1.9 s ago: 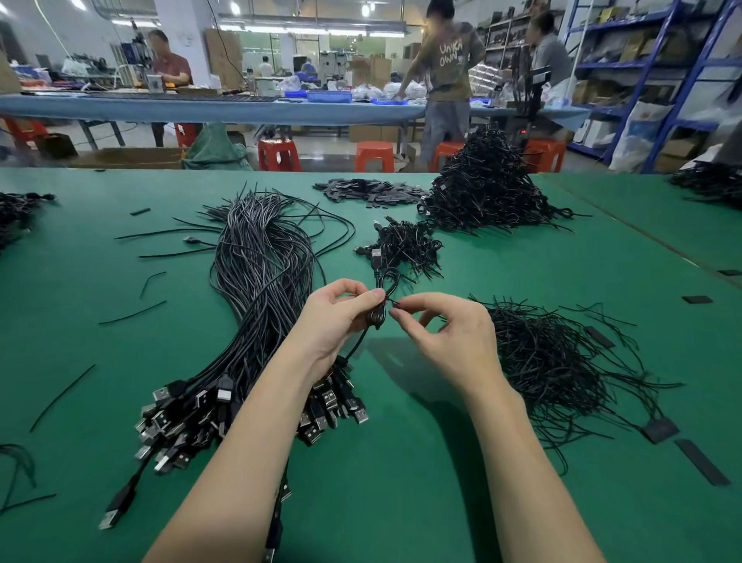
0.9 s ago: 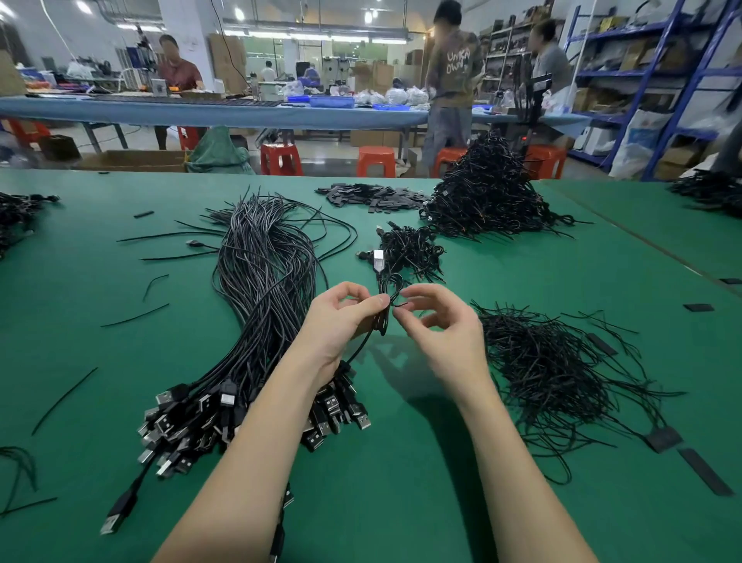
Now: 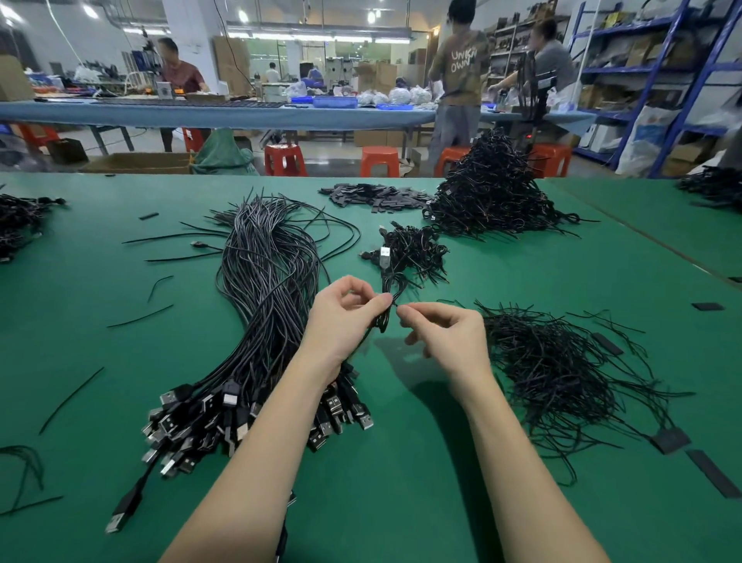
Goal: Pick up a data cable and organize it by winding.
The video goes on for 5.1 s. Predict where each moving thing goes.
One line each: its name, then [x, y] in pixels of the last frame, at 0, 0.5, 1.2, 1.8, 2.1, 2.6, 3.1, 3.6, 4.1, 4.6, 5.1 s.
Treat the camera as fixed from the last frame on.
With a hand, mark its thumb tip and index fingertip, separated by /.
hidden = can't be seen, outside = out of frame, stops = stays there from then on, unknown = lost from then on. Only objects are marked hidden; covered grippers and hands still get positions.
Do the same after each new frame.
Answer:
black USB data cable: [386, 297] [387, 261] hidden hidden hidden hidden hidden hidden hidden hidden hidden
black USB data cable: hidden hidden hidden [391, 309] [425, 248] [409, 329] [466, 346] [389, 332] [371, 297] [408, 316] [378, 299]
left hand: [392, 297]/[375, 303] [376, 260]/[378, 253] [377, 278]/[388, 309] [411, 298]/[389, 330] [421, 251]/[417, 281] [317, 234]/[330, 253] [416, 278]/[443, 311] [375, 260]/[417, 276] [355, 251]/[397, 255] [401, 298]/[416, 332] [364, 259]/[386, 272]
right hand: [399, 309]/[400, 311] [398, 323]/[396, 329] [387, 337]/[385, 340] [433, 290]/[421, 307] [434, 277]/[381, 299] [427, 342]/[410, 362] [453, 268]/[457, 262] [429, 329]/[438, 320] [388, 363]/[385, 351] [425, 306]/[417, 296] [387, 342]/[389, 341]

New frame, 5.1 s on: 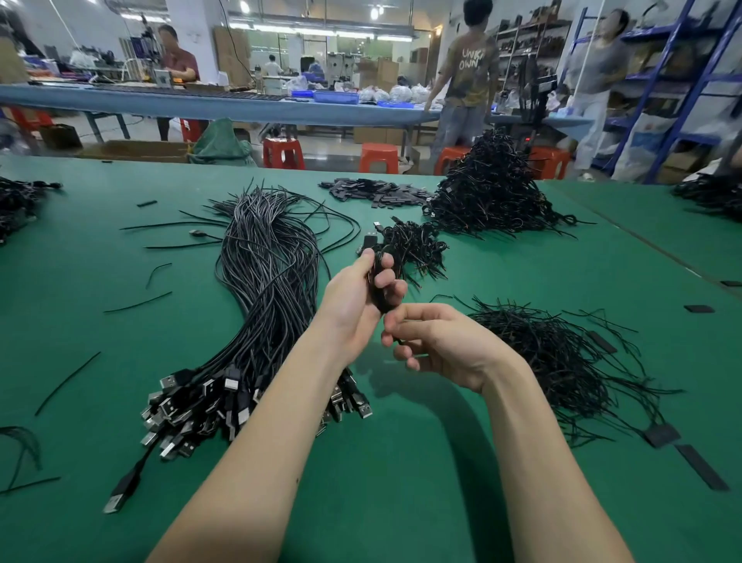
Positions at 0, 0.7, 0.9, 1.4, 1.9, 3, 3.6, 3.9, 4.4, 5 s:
black USB data cable: [380, 290] [415, 304] [411, 303] [414, 286] [431, 292] [399, 291] [402, 290] [400, 289] [439, 342] [401, 301]
black twist tie: hidden hidden hidden hidden hidden [428, 305] [401, 299] [403, 294] [430, 319] [412, 291]
left hand: [367, 250]/[389, 263] [402, 266]/[401, 288] [405, 264]/[407, 287] [407, 289]/[405, 296] [424, 294]/[423, 296] [386, 284]/[385, 292] [386, 291]/[384, 293] [388, 283]/[382, 292] [427, 338]/[418, 335] [407, 308]/[408, 298]
right hand: [387, 333]/[390, 331] [413, 282]/[406, 278] [410, 282]/[408, 274] [415, 280]/[413, 271] [423, 277]/[430, 301] [436, 295]/[435, 299] [408, 303]/[396, 294] [412, 302]/[410, 291] [431, 334]/[442, 308] [418, 301]/[414, 294]

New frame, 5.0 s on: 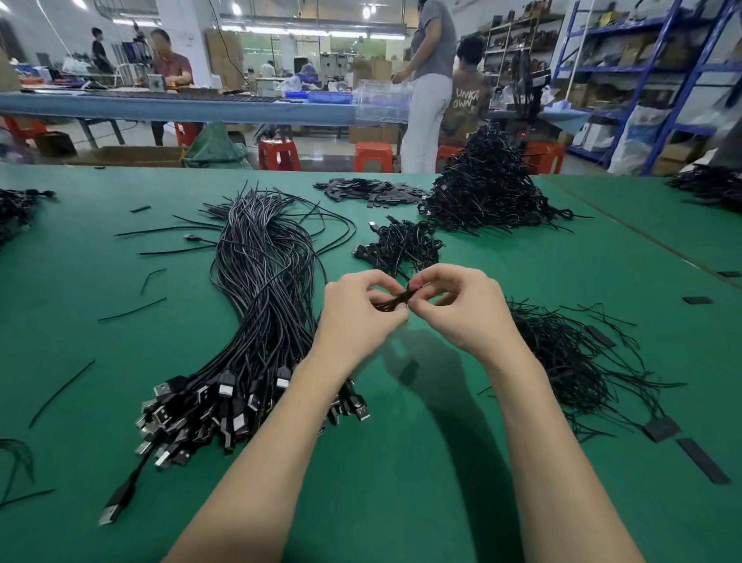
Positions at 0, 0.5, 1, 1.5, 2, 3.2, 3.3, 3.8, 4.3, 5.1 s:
black USB data cable: [397, 302] [393, 299] [386, 297] [383, 292] [387, 292] [375, 300] [377, 300] [381, 291] [376, 302] [393, 288]
black twist tie: [407, 291] [402, 286] [396, 286] [396, 290] [399, 295] [390, 292] [390, 297] [391, 290] [390, 298] [401, 287]
left hand: [402, 309]/[404, 298] [399, 300]/[404, 289] [392, 288]/[384, 280] [390, 286]/[389, 274] [392, 289]/[392, 276] [381, 292]/[382, 290] [384, 294]/[385, 294] [386, 288]/[386, 278] [384, 295]/[386, 291] [388, 296]/[378, 288]
right hand: [413, 301]/[410, 294] [402, 287]/[408, 291] [399, 284]/[402, 288] [395, 299]/[404, 274] [396, 300]/[398, 301] [386, 309]/[396, 287] [389, 308]/[391, 292] [391, 292]/[394, 303] [393, 310]/[391, 297] [403, 291]/[399, 298]

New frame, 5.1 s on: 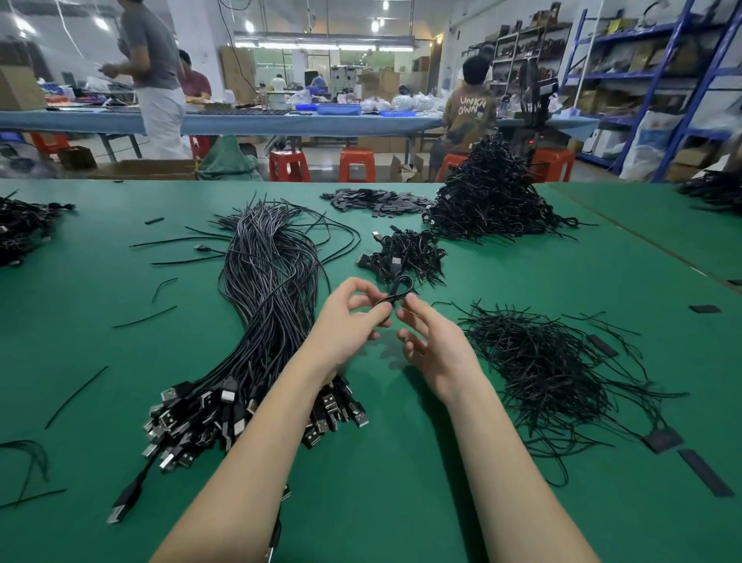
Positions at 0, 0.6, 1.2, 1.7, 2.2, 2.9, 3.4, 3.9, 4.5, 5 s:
black USB data cable: [392, 297] [403, 254] hidden hidden hidden hidden hidden hidden hidden hidden
black USB data cable: hidden hidden hidden [344, 382] [418, 308] [402, 347] [445, 353] [383, 339] [410, 330] [366, 324]
left hand: [387, 305]/[377, 297] [390, 254]/[391, 244] [398, 318]/[392, 331] [372, 294]/[378, 324] [413, 311]/[397, 350] [333, 270]/[339, 285] [398, 297]/[428, 332] [374, 276]/[398, 288] [370, 273]/[394, 286] [372, 273]/[413, 294]
right hand: [402, 300]/[399, 307] [409, 319]/[408, 328] [401, 325]/[403, 334] [343, 374]/[352, 383] [432, 298]/[429, 301] [402, 331]/[377, 342] [436, 279]/[430, 274] [413, 335]/[425, 335] [392, 301]/[397, 302] [404, 322]/[421, 325]

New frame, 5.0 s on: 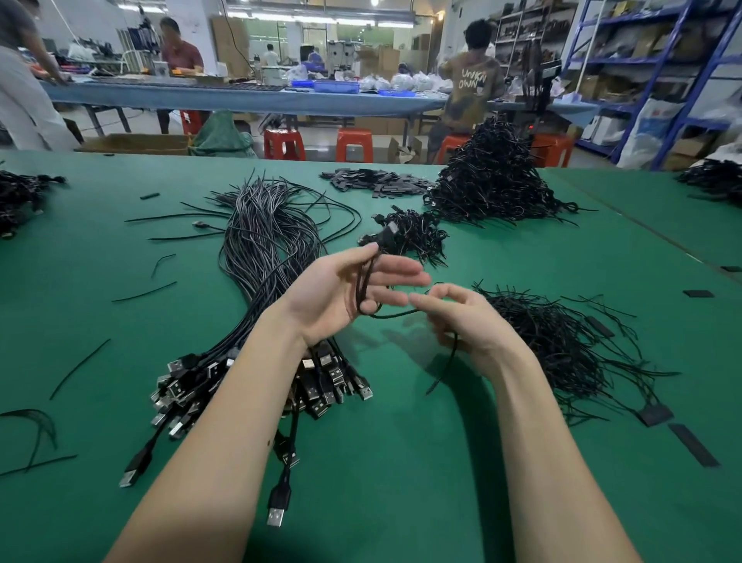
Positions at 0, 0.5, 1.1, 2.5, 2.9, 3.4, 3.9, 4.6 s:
black USB data cable: [371, 300] [378, 281] [405, 303] [386, 293] [389, 293] [391, 295] [394, 293] [386, 286]
black twist tie: hidden hidden hidden hidden hidden [450, 310] [386, 279] [393, 284]
left hand: [379, 248]/[419, 269] [371, 245]/[407, 257] [402, 260]/[400, 290] [377, 283]/[374, 286] [379, 286]/[377, 291] [382, 287]/[380, 294] [384, 282]/[387, 289] [374, 269]/[373, 282]
right hand: [408, 298]/[425, 302] [392, 320]/[385, 317] [405, 282]/[406, 283] [455, 293]/[449, 289] [452, 313]/[456, 311] [461, 314]/[458, 316] [393, 288]/[395, 288] [404, 288]/[398, 282]

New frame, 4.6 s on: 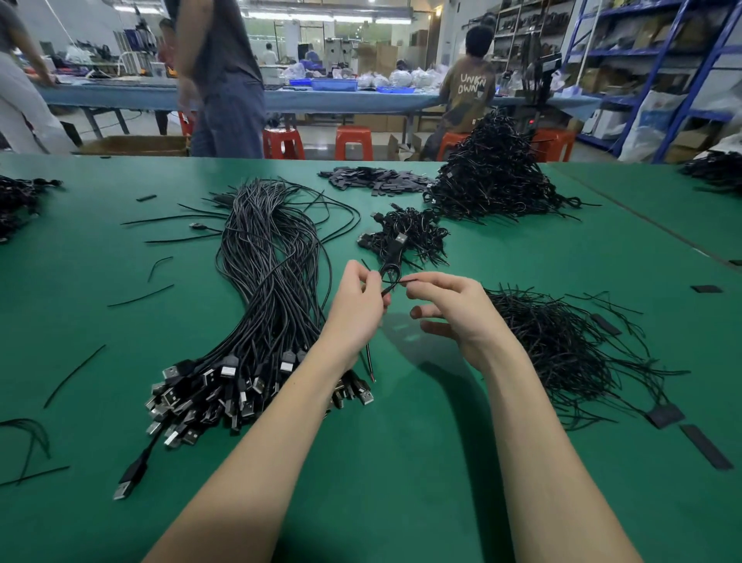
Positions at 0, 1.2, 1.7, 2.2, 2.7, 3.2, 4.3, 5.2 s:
black USB data cable: [386, 288] [426, 331] [395, 308] [394, 297] [387, 294] [405, 266] [408, 261] [362, 280]
black twist tie: [393, 286] [421, 314] [392, 286] [403, 292] [399, 278] [407, 275] [409, 270] [376, 267]
left hand: [374, 271]/[372, 283] [418, 327]/[410, 332] [397, 300]/[393, 301] [402, 297]/[409, 291] [393, 275]/[396, 280] [403, 274]/[399, 256] [403, 271]/[397, 253] [373, 263]/[365, 261]
right hand: [405, 289]/[399, 284] [428, 318]/[421, 296] [405, 295]/[405, 276] [402, 287]/[409, 293] [400, 283]/[402, 288] [399, 279]/[401, 283] [402, 274]/[405, 280] [379, 276]/[380, 263]

